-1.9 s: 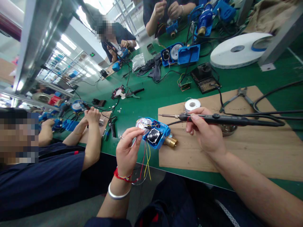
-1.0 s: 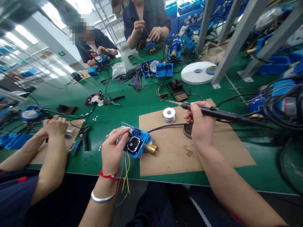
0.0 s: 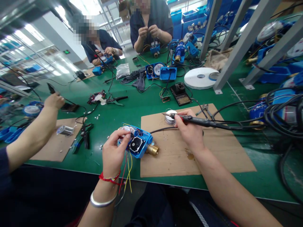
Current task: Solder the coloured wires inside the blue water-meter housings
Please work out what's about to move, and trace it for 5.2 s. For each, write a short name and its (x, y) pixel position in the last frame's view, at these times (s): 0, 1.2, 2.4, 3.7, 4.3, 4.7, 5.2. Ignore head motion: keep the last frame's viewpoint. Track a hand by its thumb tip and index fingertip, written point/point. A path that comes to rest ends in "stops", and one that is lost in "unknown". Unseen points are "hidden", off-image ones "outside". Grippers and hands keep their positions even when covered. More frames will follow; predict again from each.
black electric soldering iron: (204, 123) (202, 124) (192, 128) (187, 131) (183, 136) (181, 137) (180, 137)
right hand: (177, 116)/(178, 116) (179, 116)/(181, 114) (174, 126)/(173, 125) (164, 132)/(164, 129) (159, 136)/(160, 132) stops

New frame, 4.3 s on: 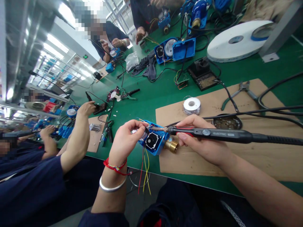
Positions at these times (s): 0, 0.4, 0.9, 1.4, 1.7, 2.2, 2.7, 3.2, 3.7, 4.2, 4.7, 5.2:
black electric soldering iron: (211, 134) (208, 135) (207, 135) (212, 134) (214, 133) (207, 135) (212, 134) (216, 134) (207, 136) (206, 136) (209, 136) (219, 135)

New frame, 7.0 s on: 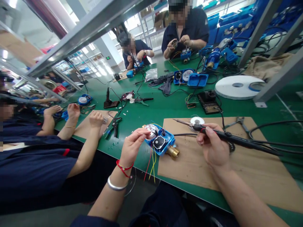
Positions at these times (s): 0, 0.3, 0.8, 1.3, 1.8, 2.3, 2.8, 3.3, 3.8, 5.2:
black electric soldering iron: (224, 136) (224, 136) (236, 134) (242, 124) (230, 127) (232, 130) (230, 140) (216, 145) (219, 145) (219, 147)
left hand: (145, 136)/(149, 133) (152, 134)/(156, 130) (153, 132)/(152, 133) (152, 133)/(155, 132) (153, 134)/(153, 131) (153, 133)/(153, 133) (154, 129)/(154, 130) (154, 129)/(154, 130) (158, 131)/(156, 133) (157, 133)/(156, 135)
right hand: (206, 128)/(204, 127) (207, 129)/(204, 127) (220, 125)/(216, 124) (209, 117)/(211, 120) (204, 120)/(206, 122) (206, 121)/(208, 122) (206, 133)/(205, 131) (188, 139)/(189, 135) (190, 140)/(191, 134) (191, 140)/(194, 135)

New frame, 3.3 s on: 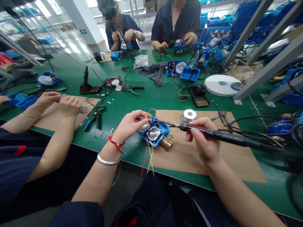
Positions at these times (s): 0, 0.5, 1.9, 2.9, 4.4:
black electric soldering iron: (218, 134) (221, 134) (220, 136) (205, 137) (212, 136)
left hand: (150, 119)/(149, 121) (154, 122)/(152, 123) (153, 123)/(151, 126) (153, 123)/(152, 126) (152, 127)/(152, 130)
right hand: (189, 129)/(190, 125) (192, 130)/(193, 124) (192, 130)/(195, 125) (181, 133)/(184, 127) (188, 131)/(191, 126)

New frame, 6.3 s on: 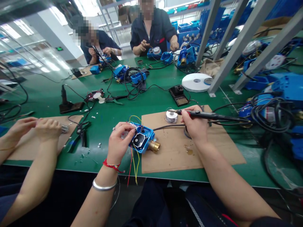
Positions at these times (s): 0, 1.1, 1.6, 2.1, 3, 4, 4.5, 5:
black electric soldering iron: (204, 115) (200, 120) (188, 128) (180, 133) (178, 133) (205, 123) (218, 134) (208, 142)
blue water-meter housing with coloured wires and brass fitting: (141, 137) (141, 137) (141, 137) (141, 137) (141, 137) (152, 140) stops
left hand: (135, 130)/(135, 130) (132, 128)/(133, 130) (132, 126)/(132, 128) (134, 125)/(134, 127) (135, 124)/(134, 127) (148, 128)/(147, 130) (152, 129)/(149, 132) (153, 129)/(150, 132)
right hand: (183, 111)/(185, 112) (181, 114)/(183, 114) (167, 131)/(167, 125) (160, 136)/(161, 128) (158, 136)/(159, 128) (192, 118)/(192, 115) (199, 127)/(199, 125) (183, 138)/(185, 134)

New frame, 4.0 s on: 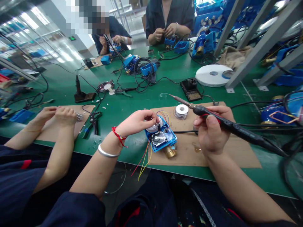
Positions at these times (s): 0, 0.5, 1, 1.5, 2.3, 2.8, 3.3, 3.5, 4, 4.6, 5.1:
black electric soldering iron: (223, 122) (237, 136) (222, 143) (216, 142) (227, 145) (227, 143) (203, 127) (184, 122) (187, 126) (184, 133) (188, 130)
left hand: (157, 122)/(156, 124) (161, 124)/(158, 126) (162, 123)/(159, 127) (163, 122)/(158, 125) (162, 122)/(159, 125) (162, 122)/(159, 125) (162, 122)/(159, 124) (163, 120)/(160, 123) (159, 123)/(160, 121) (164, 131)/(165, 131) (173, 133)/(167, 131)
right hand: (208, 115)/(207, 112) (215, 126)/(214, 123) (193, 135)/(196, 132) (190, 136)/(192, 132) (197, 136)/(201, 132) (204, 134)/(206, 125) (186, 122)/(189, 110) (174, 120)/(177, 103) (180, 124)/(178, 109) (176, 130)/(175, 116) (180, 128)/(180, 112)

